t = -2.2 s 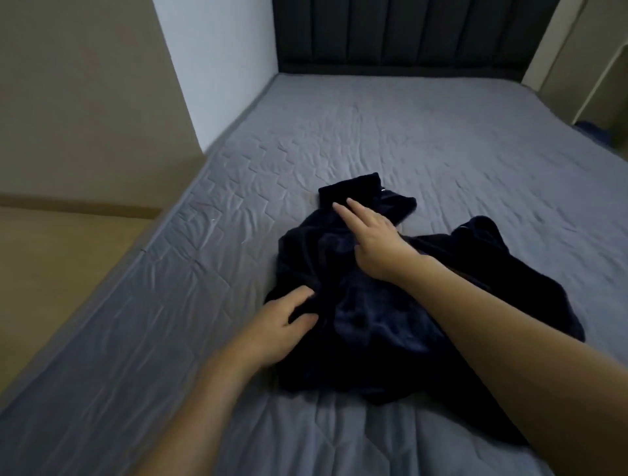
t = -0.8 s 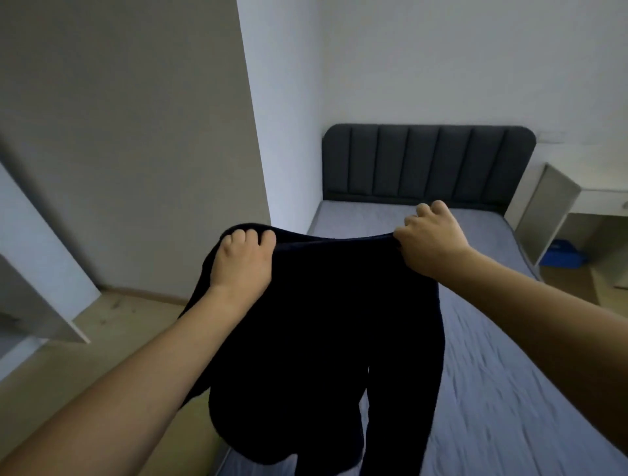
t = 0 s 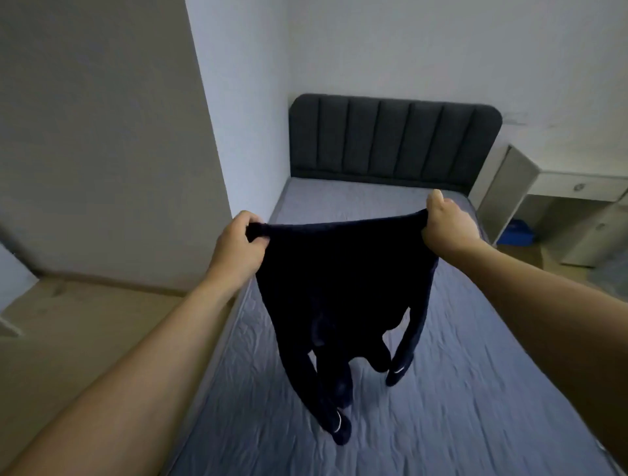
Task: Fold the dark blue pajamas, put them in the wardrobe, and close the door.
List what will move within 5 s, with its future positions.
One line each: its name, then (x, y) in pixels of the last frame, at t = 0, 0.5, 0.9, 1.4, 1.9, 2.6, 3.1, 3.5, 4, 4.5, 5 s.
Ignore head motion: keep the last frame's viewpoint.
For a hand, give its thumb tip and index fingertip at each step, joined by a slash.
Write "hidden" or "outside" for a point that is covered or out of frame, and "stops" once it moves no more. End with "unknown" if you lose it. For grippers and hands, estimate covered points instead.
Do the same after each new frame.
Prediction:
dark blue pajama top: (341, 294) (303, 344) (388, 339) (392, 399) (372, 414) (377, 412) (413, 409) (389, 410) (386, 388) (375, 369) (364, 355)
left hand: (266, 234)/(265, 232) (326, 306)/(335, 292) (486, 337)/(475, 330) (397, 375)/(404, 375) (399, 392)/(389, 372) (428, 466)/(424, 466) (449, 428)/(449, 431) (393, 370)/(393, 360) (385, 319)/(382, 317) (366, 335)/(365, 324) (307, 293)/(300, 285)
right hand: (434, 222)/(435, 212) (341, 218)/(336, 214) (422, 247)/(413, 235) (459, 398)/(462, 398) (428, 432)/(434, 435) outside outside (455, 412)/(462, 405) (447, 366)/(450, 367) (377, 334)/(386, 328) (378, 333)/(388, 327)

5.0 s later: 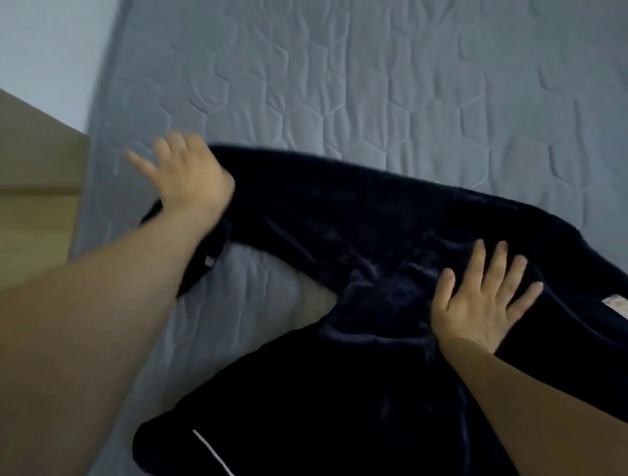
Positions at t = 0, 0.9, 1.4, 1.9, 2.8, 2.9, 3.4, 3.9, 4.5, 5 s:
dark blue pajama top: (402, 363) (411, 425) outside outside (375, 440) outside outside outside outside outside
left hand: (210, 180)/(185, 158) (253, 382)/(222, 358) outside outside/(279, 437) (211, 174)/(206, 169) (268, 200)/(260, 203) (395, 445)/(415, 422) (386, 288)/(375, 275) (404, 270)/(401, 226) outside
right hand: (452, 272)/(487, 245) (510, 429)/(540, 391) outside outside/(449, 451) (396, 337)/(411, 295) (413, 335)/(415, 301) outside/(597, 413) outside outside outside

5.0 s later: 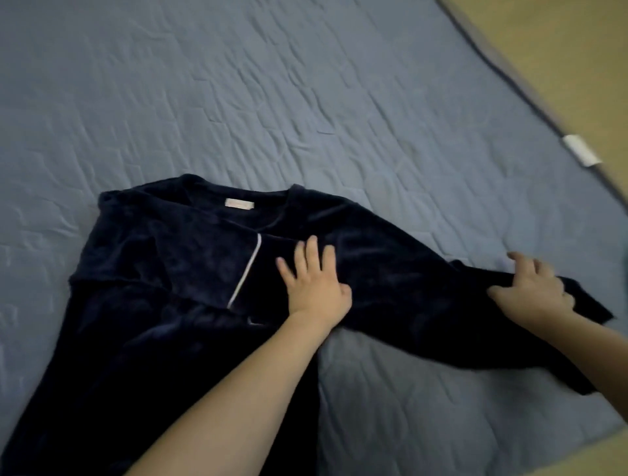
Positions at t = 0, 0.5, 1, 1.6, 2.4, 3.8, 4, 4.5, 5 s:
dark blue pajama top: (201, 329) (263, 334) (219, 361) (203, 328) (191, 348) (215, 270) (227, 269) (287, 294) (294, 291)
left hand: (343, 285)/(327, 246) (527, 378)/(510, 337) (415, 306)/(434, 298) (107, 249)/(82, 265) (92, 406)/(35, 428) (79, 207)/(102, 228) (110, 230)/(120, 249) (163, 285)/(135, 286) (246, 254)/(227, 234)
right hand: (487, 289)/(506, 258) (582, 311)/(612, 312) (491, 228)/(486, 245) (263, 280)/(314, 271) (216, 471)/(231, 470) (300, 229)/(332, 245) (311, 224)/(327, 234) (250, 304)/(284, 273) (311, 322)/(350, 303)

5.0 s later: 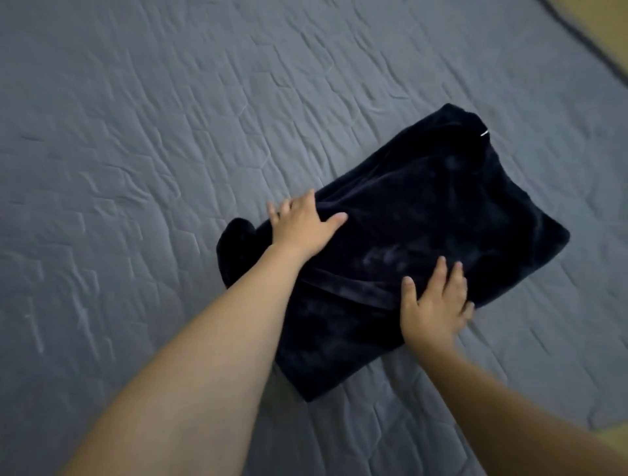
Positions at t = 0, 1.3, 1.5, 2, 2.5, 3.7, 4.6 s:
dark blue pajama top: (388, 250) (468, 202) (487, 198) (462, 210) (419, 229) hidden hidden
left hand: (341, 214)/(312, 196) (452, 95)/(393, 89) (485, 134)/(442, 97) (475, 162)/(418, 159) (320, 16)/(297, 172) unknown
right hand: (410, 278)/(447, 260) (516, 254)/(506, 235) (594, 205)/(541, 244) (525, 210)/(528, 257) (589, 55)/(499, 133) unknown

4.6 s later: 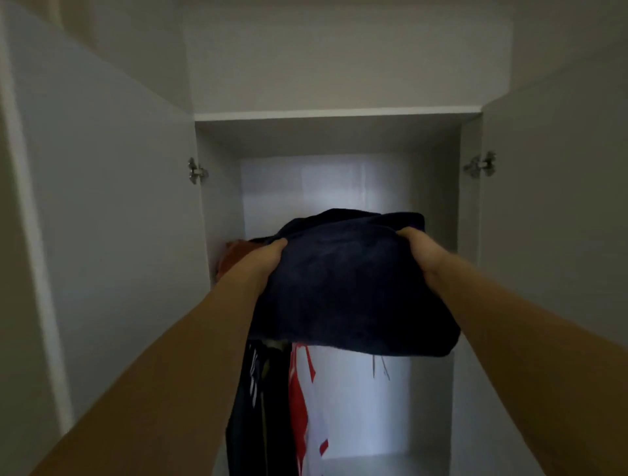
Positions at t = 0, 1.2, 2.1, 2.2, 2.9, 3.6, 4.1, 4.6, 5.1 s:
dark blue pajama top: (353, 285) (287, 225) (299, 221) stops
white wardrobe door with black knob: (118, 265) (118, 265) (118, 265) (118, 265) (118, 265) (188, 272) (273, 267) (280, 254) (300, 276)
left hand: (287, 234)/(280, 248) (266, 214)/(254, 212) (258, 211)/(248, 203) (257, 209)/(245, 200) (160, 254)/(129, 223) (192, 280)/(164, 298) (354, 241)/(298, 222) (350, 232)/(303, 219) (331, 234)/(300, 212)
right hand: (390, 231)/(378, 247) (298, 213)/(303, 209) (293, 210)/(297, 204) (293, 210)/(297, 204) (216, 202)/(187, 161) (157, 196)/(163, 191) (344, 199)/(331, 177) (342, 203)/(333, 181) (365, 202)/(356, 180)

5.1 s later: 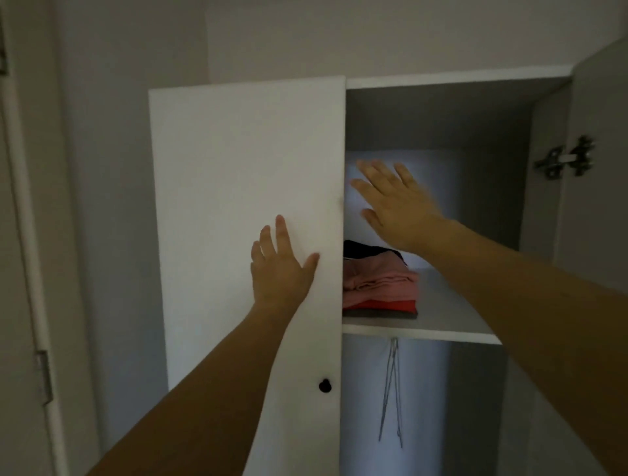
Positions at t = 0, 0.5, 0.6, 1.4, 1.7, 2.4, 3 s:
white wardrobe door with black knob: (597, 245) (597, 245) (597, 245) outside (537, 368) (454, 291) (455, 287)
left hand: (316, 250)/(274, 216) (608, 316)/(510, 223) outside outside (456, 377)/(440, 308) (358, 308)/(338, 259) (352, 302)/(340, 258)
right hand: (364, 208)/(355, 175) outside outside outside (525, 236)/(480, 210) (373, 291)/(377, 221) (372, 285)/(376, 224)

